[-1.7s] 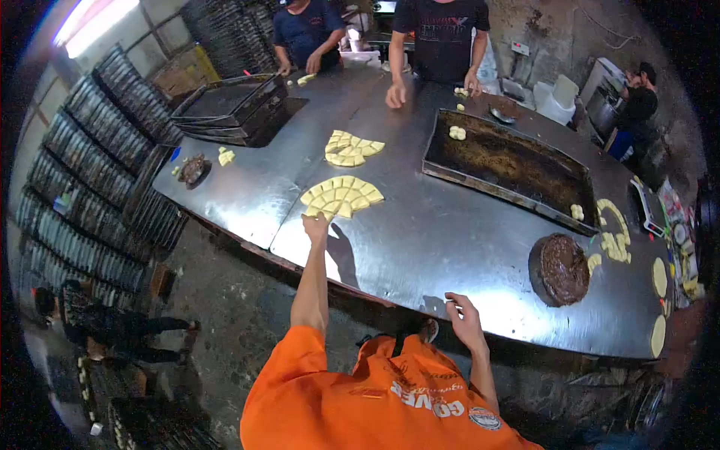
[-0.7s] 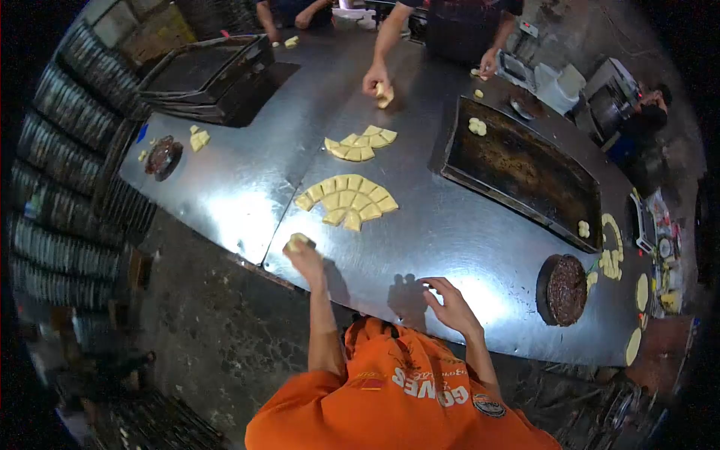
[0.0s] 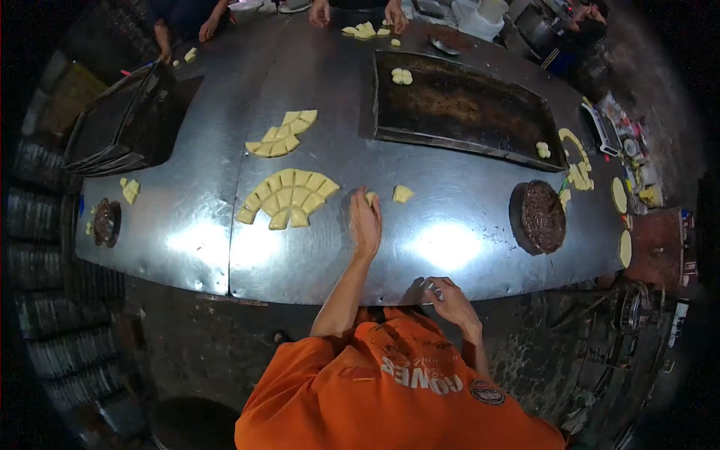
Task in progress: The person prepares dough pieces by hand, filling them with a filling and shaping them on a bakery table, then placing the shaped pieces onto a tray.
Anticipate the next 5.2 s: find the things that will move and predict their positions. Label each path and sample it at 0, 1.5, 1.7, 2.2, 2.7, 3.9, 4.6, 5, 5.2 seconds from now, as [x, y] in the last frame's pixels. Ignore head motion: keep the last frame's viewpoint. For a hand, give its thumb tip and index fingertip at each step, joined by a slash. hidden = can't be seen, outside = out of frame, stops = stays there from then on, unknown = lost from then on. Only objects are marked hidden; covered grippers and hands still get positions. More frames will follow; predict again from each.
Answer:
yellow dough piece: [402, 195] [471, 251] [497, 271] [533, 218] [522, 216] [458, 240] [459, 222] [468, 224] [470, 228]
yellow dough piece: [370, 199] [376, 225] stops
left hand: [378, 198]/[366, 186] [476, 250]/[473, 241] [499, 270]/[496, 262] [506, 253]/[503, 241] [490, 228]/[484, 218] [450, 234]/[450, 220] [448, 213]/[452, 201] [461, 219]/[460, 204] [451, 224]/[454, 210]
right hand: [428, 292]/[429, 280] [487, 259]/[476, 247] [512, 274]/[504, 265] [541, 227]/[542, 219] [532, 218]/[529, 212] [515, 225]/[494, 211] [490, 225]/[474, 220] [486, 233]/[484, 212] [475, 248]/[489, 212]

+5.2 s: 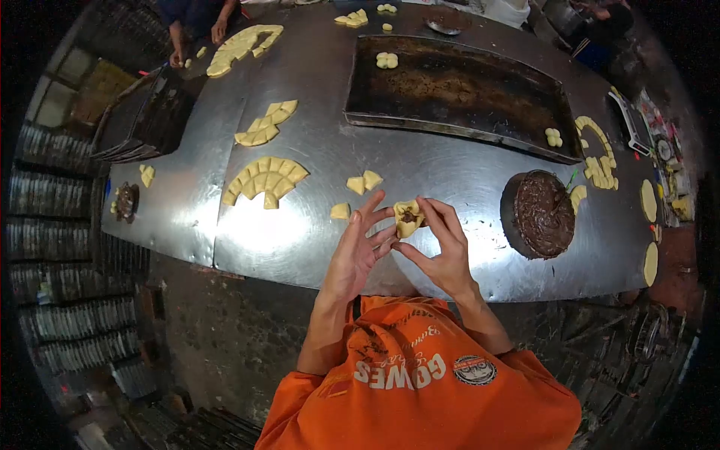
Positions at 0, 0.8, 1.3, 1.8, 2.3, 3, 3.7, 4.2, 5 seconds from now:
yellow dough piece: [407, 217] [399, 224] [375, 233] [375, 242] [399, 218] hidden hidden [418, 233] [415, 207]
yellow dough piece: [357, 184] [357, 184] [357, 184] [357, 184] [357, 184] [357, 184] [352, 182] [301, 235] [428, 234]
left hand: [349, 209]/[381, 195] [392, 228]/[400, 215] [365, 239]/[369, 222] [372, 249]/[364, 228] [356, 235]/[344, 211] [320, 247]/[318, 231] [360, 188]/[349, 181] [300, 239]/[294, 230] [423, 231]/[420, 224]
right hand: [405, 240]/[418, 198] [406, 235]/[399, 216] [384, 245]/[379, 230] [385, 249]/[385, 235] [406, 232]/[401, 224] [400, 234]/[393, 223] [398, 222]/[395, 216] [414, 237]/[427, 214] [440, 237]/[431, 225]

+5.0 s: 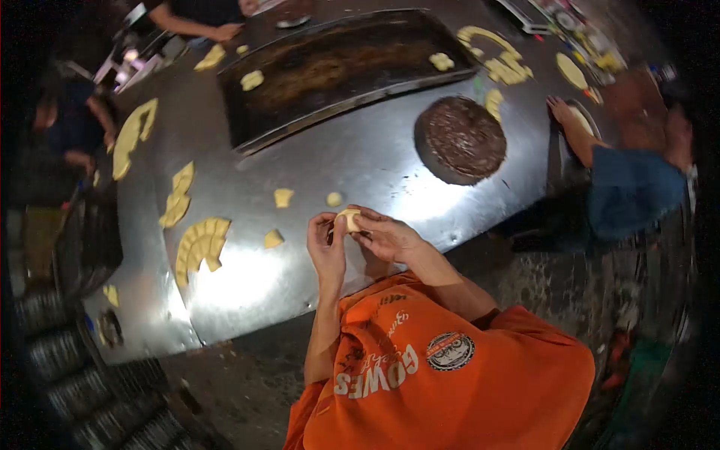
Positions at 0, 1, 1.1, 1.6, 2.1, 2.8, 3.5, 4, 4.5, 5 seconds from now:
yellow dough piece: [350, 219] [444, 159] [431, 170] [341, 220] [304, 242] [285, 244] hidden hidden hidden [367, 214]
left hand: [342, 219]/[337, 215] [360, 201]/[353, 189] [386, 201]/[381, 186] [310, 217]/[315, 196] [292, 247]/[287, 229] [289, 249]/[273, 234] [254, 309]/[246, 298] [242, 309]/[240, 298] [264, 266]/[263, 257] [342, 200]/[325, 189]
right hand: [361, 216]/[350, 209] [444, 159]/[439, 153] [436, 166]/[428, 161] [362, 230]/[349, 208] [315, 236]/[307, 228] [296, 241]/[290, 237] [314, 248]/[305, 245] [311, 255]/[302, 248] [322, 242]/[319, 238] [367, 226]/[363, 206]

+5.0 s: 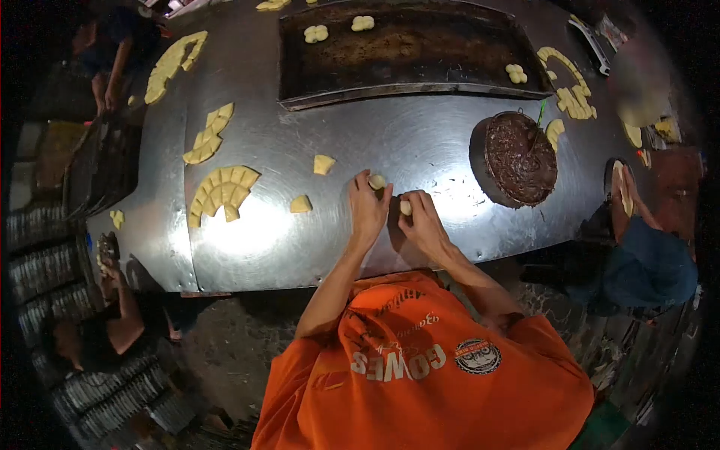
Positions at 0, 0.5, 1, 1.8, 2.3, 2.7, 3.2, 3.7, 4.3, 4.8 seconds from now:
yellow dough piece: [406, 207] [382, 181] stops
yellow dough piece: [323, 164] [323, 164] [323, 164] [395, 182] [506, 172] [501, 176] [439, 200] [403, 205] [360, 209] [340, 224]
left hand: [384, 185]/[369, 169] [371, 194]/[370, 170] [364, 188]/[357, 166] [389, 183]/[380, 172] [427, 202]/[423, 187] [422, 198]/[421, 185] [425, 187]/[426, 166] [396, 226]/[397, 190] [354, 231]/[347, 212] [275, 267]/[265, 256]
right hand: [402, 218]/[404, 198] [383, 193]/[380, 174] [379, 187]/[373, 170] [411, 189]/[402, 174] [512, 183]/[511, 172] [507, 182]/[505, 172] [463, 203]/[453, 190] [407, 212]/[403, 197] [362, 221]/[359, 207] [349, 231]/[347, 223]

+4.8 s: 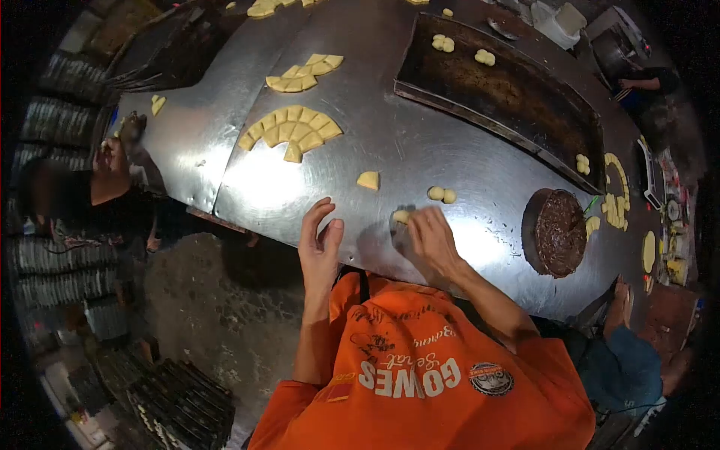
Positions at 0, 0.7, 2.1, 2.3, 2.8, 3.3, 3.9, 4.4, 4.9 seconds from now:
yellow dough piece: [401, 216] hidden [450, 210] stops
yellow dough piece: [368, 180] [368, 180] [444, 218] [466, 234] [557, 244] [545, 250] [504, 239] [484, 223] [451, 210]
left hand: [341, 223]/[335, 208] [327, 201]/[326, 190] [446, 217]/[446, 208] [468, 227]/[466, 224] [502, 252]/[504, 234] [493, 235]/[493, 222] [504, 220]/[509, 204] [485, 217]/[491, 197] [451, 216]/[453, 196]
right hand: [412, 225]/[413, 217] [400, 214]/[398, 203] [459, 223]/[450, 209] [481, 240]/[472, 229] [555, 253]/[556, 245] [548, 252]/[546, 247] [523, 242]/[517, 231] [499, 235]/[500, 219] [467, 220]/[465, 203]

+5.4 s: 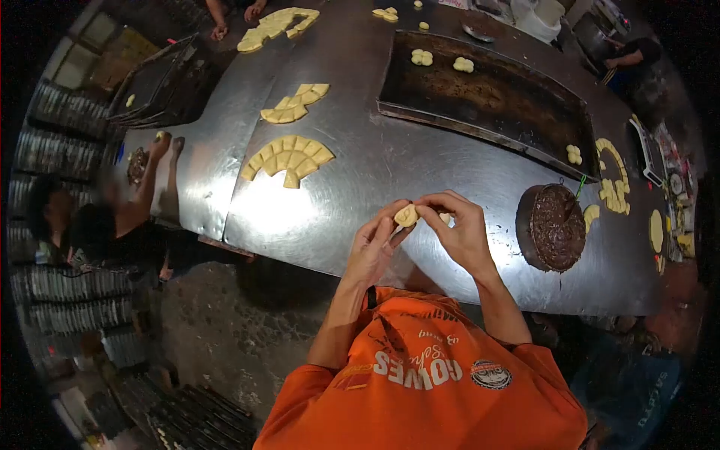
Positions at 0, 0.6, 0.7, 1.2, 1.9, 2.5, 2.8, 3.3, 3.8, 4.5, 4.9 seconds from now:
yellow dough piece: [427, 204] [427, 204] [427, 204] [427, 204] [427, 204] [427, 204] [427, 204] [427, 204] [427, 204] [429, 201] [418, 223]
yellow dough piece: [439, 205] [439, 205] [439, 205] [439, 205] [439, 205] [439, 205] [439, 205] [439, 205] [439, 205] [439, 202] [428, 224]
yellow dough piece: [442, 218] [442, 218] [442, 218] [442, 218] [442, 218] [442, 218] [442, 218] [442, 218] [442, 218] [438, 212] [427, 235]
yellow dough piece: [406, 215] [381, 214] [383, 214] [381, 229] hidden hidden hidden [407, 227] [422, 219] [429, 209] [417, 232]
left hand: [390, 218]/[404, 203] [377, 220]/[371, 212] [380, 223]/[372, 215] [390, 300]/[401, 273] [288, 424]/outside [431, 355]/[455, 358] [383, 294]/[398, 278] [383, 231]/[373, 215] [429, 223]/[418, 202] [429, 214]/[433, 188] [417, 240]/[423, 215]
right hand: [421, 213]/[419, 204] [389, 228]/[387, 211] [391, 227]/[389, 212] [387, 256]/[385, 248] [366, 241]/[364, 237] [380, 222]/[378, 215] [390, 215]/[389, 209] [417, 208]/[415, 204] [465, 221]/[462, 215] [439, 218]/[439, 194] [427, 244]/[427, 219]

